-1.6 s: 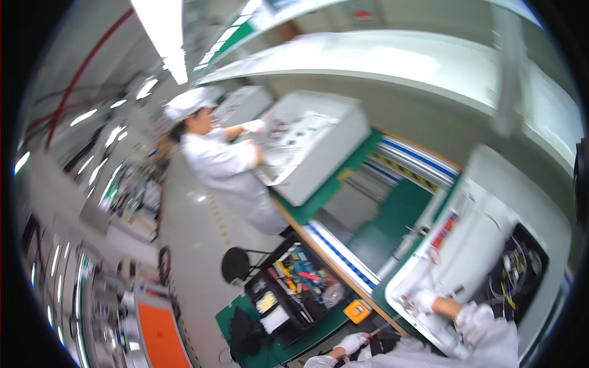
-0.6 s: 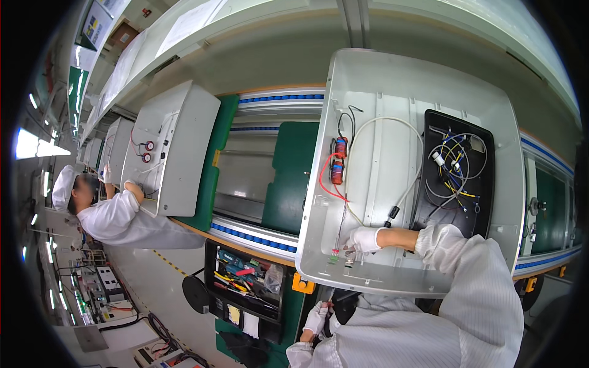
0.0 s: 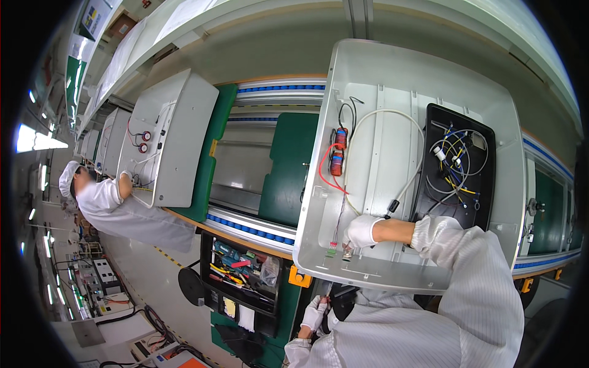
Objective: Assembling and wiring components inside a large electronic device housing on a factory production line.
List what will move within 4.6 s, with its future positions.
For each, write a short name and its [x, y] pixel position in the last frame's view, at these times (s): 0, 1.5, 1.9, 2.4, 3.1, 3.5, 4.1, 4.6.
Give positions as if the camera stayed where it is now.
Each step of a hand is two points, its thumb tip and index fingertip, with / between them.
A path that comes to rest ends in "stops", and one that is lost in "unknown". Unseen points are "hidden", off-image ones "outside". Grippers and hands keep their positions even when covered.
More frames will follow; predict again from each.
flat metal file: [324, 293] [328, 293] [328, 293] [329, 293] [332, 294] [342, 289] [354, 271] [350, 273]
left hand: [325, 299]/[329, 302] [328, 302]/[329, 301] [329, 301]/[330, 300] [327, 300]/[333, 301] [326, 296]/[337, 307] [341, 293]/[343, 305] [349, 283]/[354, 301] [346, 281]/[348, 300]

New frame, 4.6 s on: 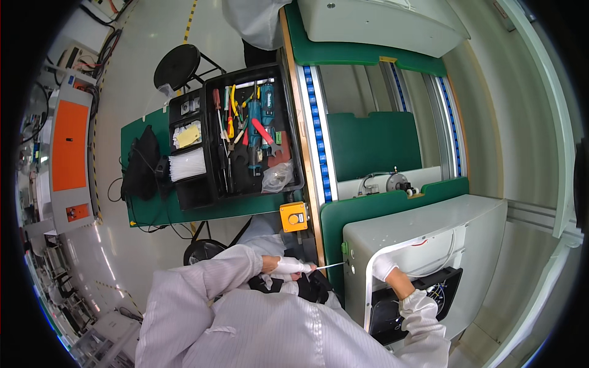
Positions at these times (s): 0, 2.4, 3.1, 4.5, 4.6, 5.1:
flat metal file: [326, 267] hidden [252, 217] [256, 218] [256, 217] [262, 221]
left hand: [317, 267]/[294, 277] [234, 227]/[234, 222] [240, 227]/[242, 226] [242, 228]/[243, 224] [241, 228]/[243, 225] [247, 229]/[249, 228]
right hand: [365, 266]/[370, 265] [368, 331]/[367, 330] stops

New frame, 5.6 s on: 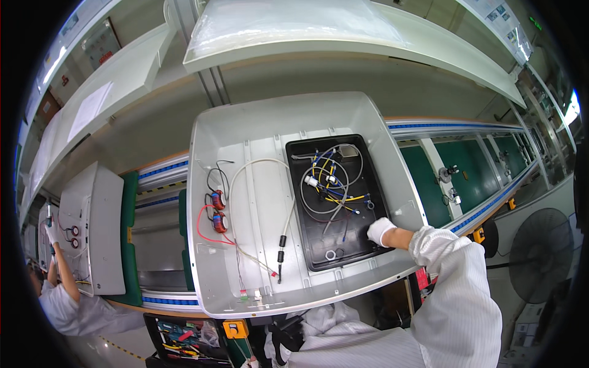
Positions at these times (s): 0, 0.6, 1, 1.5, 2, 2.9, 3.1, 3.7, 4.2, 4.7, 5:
flat metal file: [248, 349] [247, 350] [247, 347] [244, 349] [271, 346] [276, 322] [281, 315] [283, 314] [284, 321] [274, 334] [266, 337]
small silver metal connector: hidden hidden hidden [357, 228] [288, 311] [289, 313] [292, 311] [292, 313] [289, 313] [280, 349] hidden
left hand: [253, 360]/[255, 358] [253, 360]/[254, 357] [251, 357]/[252, 354] [250, 353]/[253, 366] [272, 348]/[269, 360] [281, 336]/[282, 340] [287, 328]/[288, 332] [290, 326]/[291, 330] [290, 326]/[292, 330] [280, 341]/[279, 336] [275, 342]/[278, 345]
right hand: [375, 238]/[377, 236] [374, 236]/[375, 234] [376, 237]/[377, 233] [356, 229]/[353, 227] [277, 324]/[276, 323] [278, 306]/[276, 308] [282, 303]/[279, 302] [281, 302]/[281, 309] [278, 309]/[275, 313] [280, 356]/[285, 353] [327, 218]/[328, 218]

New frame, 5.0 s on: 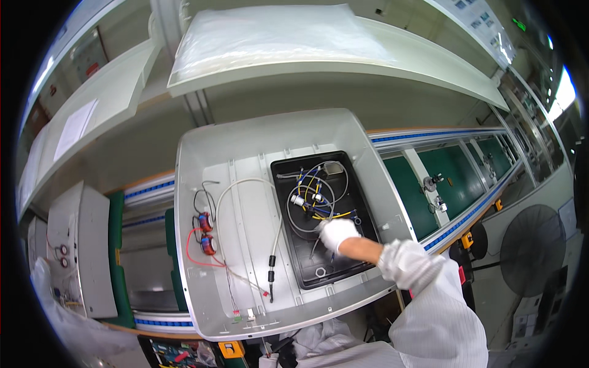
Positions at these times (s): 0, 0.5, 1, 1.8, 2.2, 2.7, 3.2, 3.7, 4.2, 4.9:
right hand: [329, 233]/[329, 232] [358, 196]/[361, 198] [360, 209]/[361, 206] [274, 297]/[277, 295] [267, 309]/[272, 304] [268, 309]/[276, 308] [269, 309]/[275, 309] [269, 310]/[275, 309] [269, 305]/[274, 306] [269, 306]/[274, 303]

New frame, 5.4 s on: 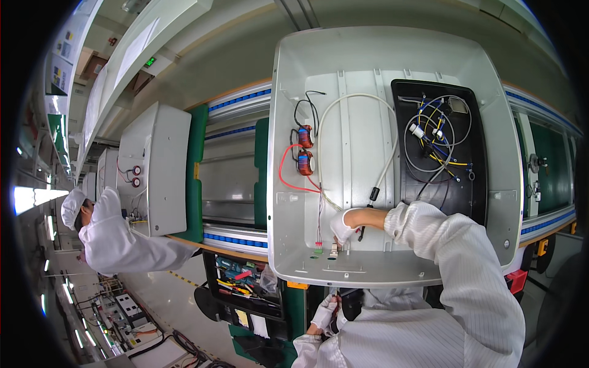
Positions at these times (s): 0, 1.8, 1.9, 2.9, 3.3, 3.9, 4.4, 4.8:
flat metal file: [333, 292] [337, 275] [338, 274] [258, 298] [259, 309] stops
small silver metal connector: hidden hidden hidden hidden [318, 211] [278, 292] [312, 289] [340, 292]
left hand: [335, 299]/[340, 299] [351, 275]/[358, 294] [352, 274]/[360, 293] [276, 296]/[284, 296] [283, 308]/[286, 306] [306, 322]/[309, 318] [286, 320]/[286, 321] [290, 316]/[286, 320]
right hand: [341, 246]/[345, 239] [363, 231]/[363, 227] [365, 230]/[365, 227] [370, 210]/[372, 205] [327, 222]/[323, 215] [282, 301]/[279, 289] [312, 293]/[313, 286] [337, 296]/[337, 289]

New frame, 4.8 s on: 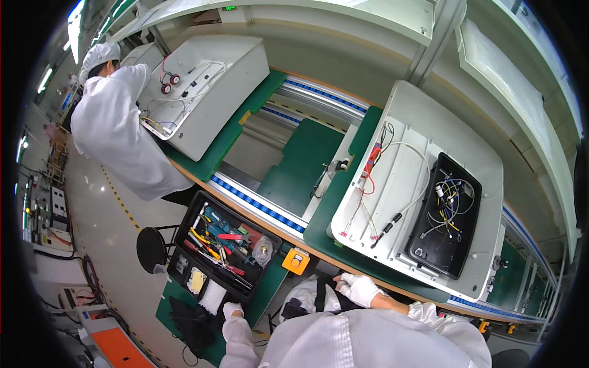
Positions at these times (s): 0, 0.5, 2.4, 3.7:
large light grey device housing: [421, 193] [421, 193] [422, 202] [434, 203]
coiled grey cable with white plug: [453, 198] [453, 198] [453, 198] [445, 208]
left hand: [238, 304]/[232, 306] [247, 306]/[244, 303] [343, 217]/[333, 190] [323, 221]/[323, 201]
right hand: [339, 287]/[337, 281] [337, 293]/[332, 287] [347, 249]/[349, 254] [450, 231]/[449, 234]

